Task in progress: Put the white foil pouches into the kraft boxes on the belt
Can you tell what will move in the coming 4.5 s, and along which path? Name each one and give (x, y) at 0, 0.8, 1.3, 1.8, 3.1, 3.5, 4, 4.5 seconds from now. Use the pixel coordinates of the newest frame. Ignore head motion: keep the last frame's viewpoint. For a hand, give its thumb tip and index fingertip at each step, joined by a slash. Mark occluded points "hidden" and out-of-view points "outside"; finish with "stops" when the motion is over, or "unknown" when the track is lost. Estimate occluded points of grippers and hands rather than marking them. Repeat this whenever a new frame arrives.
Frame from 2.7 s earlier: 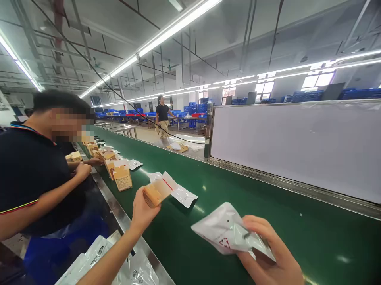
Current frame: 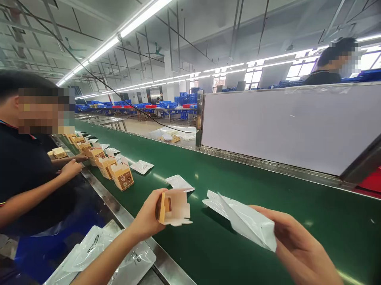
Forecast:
kraft box: (173, 207) (232, 264) hidden hidden hidden hidden hidden hidden
white foil pouch: (247, 222) outside hidden hidden hidden hidden hidden hidden
kraft box: (123, 177) (123, 177) (123, 177) (140, 189) (224, 256) (229, 256) (354, 278) outside
white foil pouch: (214, 206) (214, 206) (214, 206) (274, 232) outside (252, 254) hidden hidden
kraft box: (107, 167) (107, 167) (107, 167) (107, 167) (107, 167) (107, 167) (107, 167) (153, 199)
left hand: (167, 220)/(168, 192) (208, 263)/(219, 236) (165, 210)/(157, 207) (144, 193)/(128, 183) (204, 257)/(210, 229) (213, 265)/(213, 234) (194, 251)/(186, 232) (160, 205)/(138, 194)
right hand: (262, 231)/(254, 216) outside/(215, 273) unknown

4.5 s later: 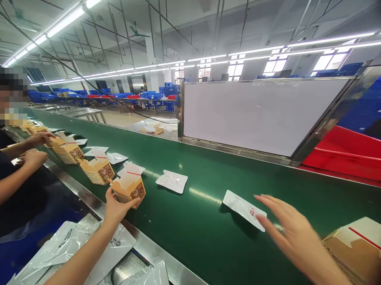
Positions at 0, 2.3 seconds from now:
kraft box: (98, 170) (139, 183)
white foil pouch: (172, 181) (209, 194)
left hand: (139, 195)/(116, 187) (142, 198)/(130, 185)
right hand: (252, 211)/(253, 198) (217, 194)/(218, 194)

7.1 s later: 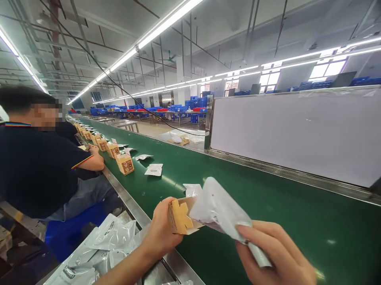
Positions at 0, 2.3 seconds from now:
kraft box: (125, 164) (160, 183)
left hand: (178, 234)/(178, 204) (156, 196)/(152, 179)

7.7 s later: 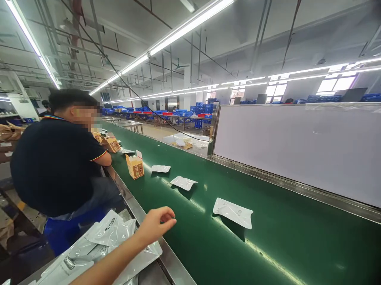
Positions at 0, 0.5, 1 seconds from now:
kraft box: (135, 166) (139, 169) (154, 172)
left hand: (175, 219)/(174, 220) (140, 174)/(122, 166) (154, 184)/(149, 173)

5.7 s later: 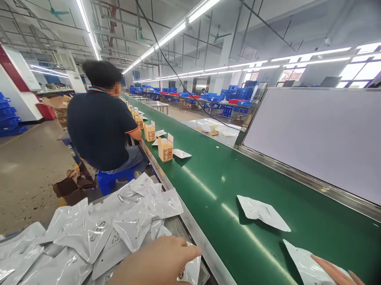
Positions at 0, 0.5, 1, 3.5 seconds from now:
kraft box: (166, 149) (169, 151) (203, 173) hidden
kraft box: (149, 132) (149, 132) (149, 132) (195, 165)
white foil pouch: (262, 212) (262, 212) (262, 212) (270, 211)
left hand: (189, 277)/(200, 247) (167, 155)/(157, 147) (192, 184)/(190, 166) (186, 177)/(184, 159)

